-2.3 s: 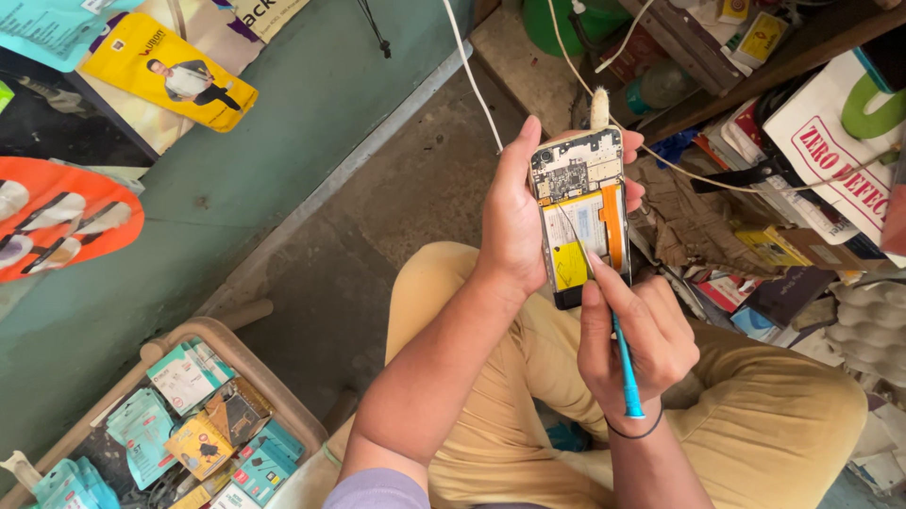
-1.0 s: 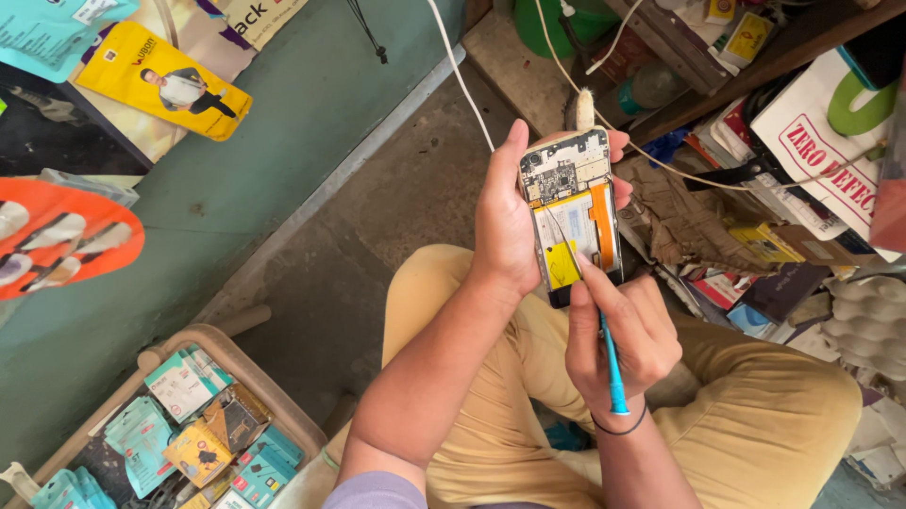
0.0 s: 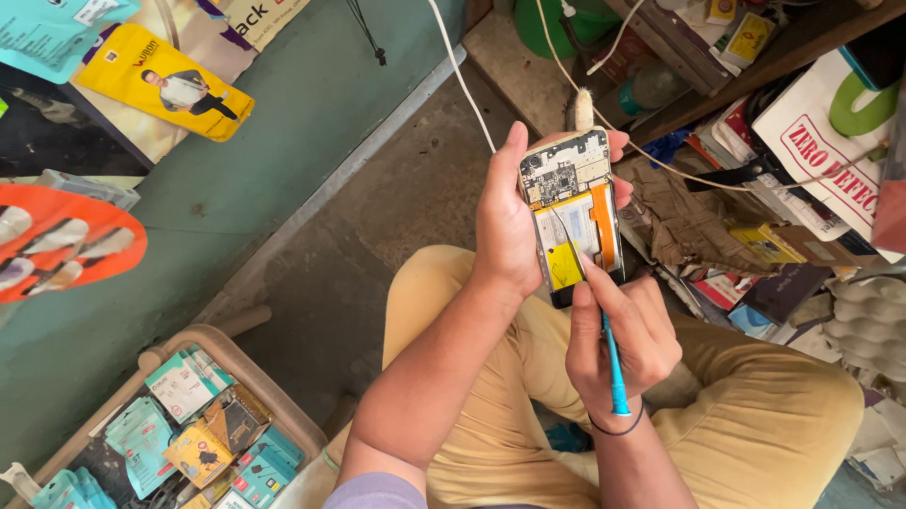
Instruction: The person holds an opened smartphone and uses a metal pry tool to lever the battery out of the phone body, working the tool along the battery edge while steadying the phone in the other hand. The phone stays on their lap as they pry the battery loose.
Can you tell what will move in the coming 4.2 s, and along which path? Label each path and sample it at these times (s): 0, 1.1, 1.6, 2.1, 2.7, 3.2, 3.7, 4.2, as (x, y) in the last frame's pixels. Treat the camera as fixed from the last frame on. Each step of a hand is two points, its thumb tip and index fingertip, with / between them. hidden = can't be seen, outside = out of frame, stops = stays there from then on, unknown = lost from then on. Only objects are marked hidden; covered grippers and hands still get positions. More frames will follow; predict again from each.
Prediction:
blue screwdriver: (613, 358) (617, 357) (618, 355) (615, 358) (613, 359) (618, 358) (636, 353) (633, 350)
metal tweezers (pry tool): (571, 246) (572, 246) (575, 245) (569, 247) (569, 247) (572, 246) (597, 236) (593, 233)
right hand: (584, 278)/(591, 259) (584, 277)/(591, 258) (586, 274)/(593, 254) (585, 277)/(590, 260) (584, 278)/(589, 260) (587, 277)/(592, 259) (608, 273)/(617, 256) (603, 270)/(612, 253)

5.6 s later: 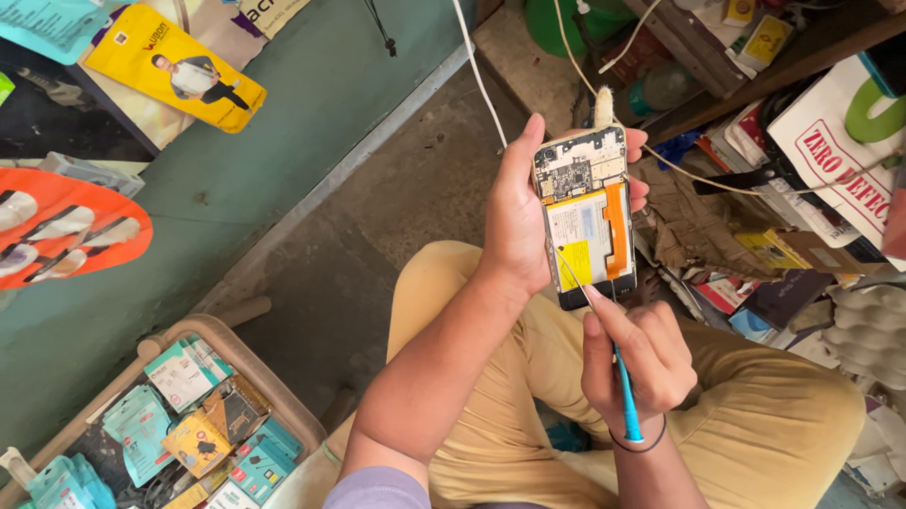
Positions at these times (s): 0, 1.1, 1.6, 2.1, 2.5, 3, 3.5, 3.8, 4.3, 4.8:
opened smartphone: (586, 216) (589, 218) (594, 222) (594, 213) (588, 203) (591, 202) (593, 198) (590, 198) (590, 197) (582, 196)
blue screwdriver: (624, 389) (688, 370) (686, 272) (787, 277) (637, 268) (674, 216) (653, 254) (650, 251) (648, 244) (639, 239)
metal tweezers (pry tool): (575, 277) (657, 255) (655, 174) (661, 215) (659, 206) (655, 195) (652, 185) (651, 185) (651, 183) hidden
white cleaning toothbrush: (604, 109) (610, 109) (618, 114) (596, 110) (589, 107) (585, 103) (584, 103) (584, 102) (581, 101) (574, 102)
left hand: (529, 122)/(617, 140) (533, 119)/(626, 139) (536, 115)/(651, 151) (531, 117)/(638, 137) (525, 115)/(627, 126) (527, 114)/(624, 127) (527, 112)/(623, 123) (526, 110)/(623, 124) (524, 111)/(622, 114) (520, 110)/(616, 114)
right hand: (598, 307)/(597, 290) (666, 277)/(684, 252) (669, 197)/(667, 171) (775, 233)/(739, 172) (598, 256)/(604, 227) (630, 212)/(630, 201) (601, 235)/(605, 233) (595, 233)/(598, 232) (591, 229)/(594, 228) (580, 242)/(590, 228)

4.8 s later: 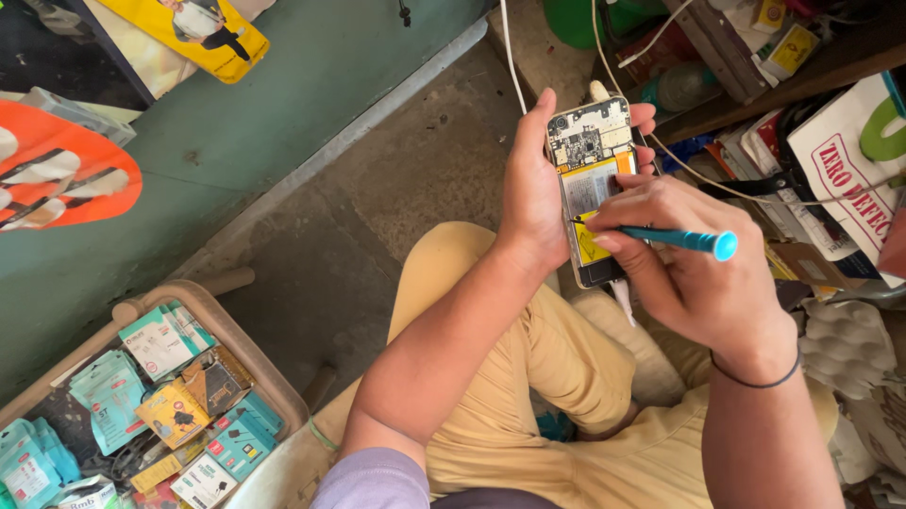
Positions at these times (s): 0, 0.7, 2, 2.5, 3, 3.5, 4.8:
opened smartphone: (596, 189) (591, 186) (582, 186) (582, 183) (588, 174) (516, 165) (510, 173)
blue screwdriver: (660, 236) (651, 237) (607, 185) (582, 184) (569, 191) (477, 192) (482, 193)
white cleaning toothbrush: (599, 92) (594, 91) (583, 96) (586, 93) (603, 66) (516, 72) (517, 87)
left hand: (543, 94)/(640, 109) (541, 95)/(630, 107) (535, 93)/(627, 108) (535, 91)/(628, 102) (537, 60)/(646, 89) (458, 73)/(559, 77) (459, 82)/(547, 90)
right hand: (598, 235)/(611, 221) (603, 242)/(596, 222) (584, 206)/(631, 152) (560, 195)/(612, 159) (558, 190)/(578, 155) (487, 191)/(457, 162) (482, 213)/(474, 169)

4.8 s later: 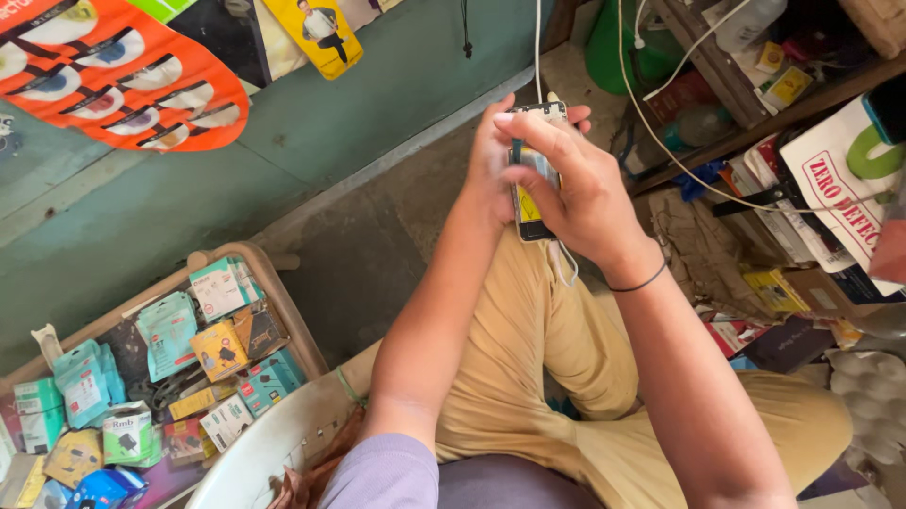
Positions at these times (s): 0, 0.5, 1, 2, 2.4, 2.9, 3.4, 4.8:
blue screwdriver: (515, 151) (522, 152) (526, 149) (522, 157) (530, 153) (533, 156) (533, 150) (545, 155)
right hand: (514, 175)/(512, 123) (514, 162)/(512, 114) (520, 164)/(525, 116) (506, 171)/(520, 125) (522, 168)/(531, 126) (518, 169)/(537, 124) (512, 167)/(536, 118) (525, 165)/(563, 121)

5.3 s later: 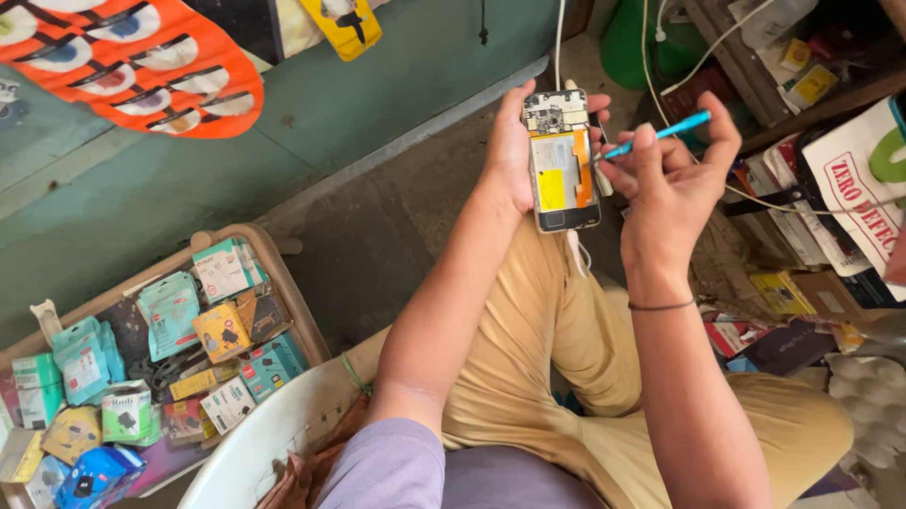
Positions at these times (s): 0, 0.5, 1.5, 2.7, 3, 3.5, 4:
blue screwdriver: (654, 137) (597, 181) (594, 178) (558, 176) stops
right hand: (642, 129)/(704, 95) (579, 187)/(643, 148) (575, 184)/(641, 147) (538, 180)/(567, 134) (537, 187)/(571, 130) (552, 176)/(568, 119) (545, 182)/(568, 126)

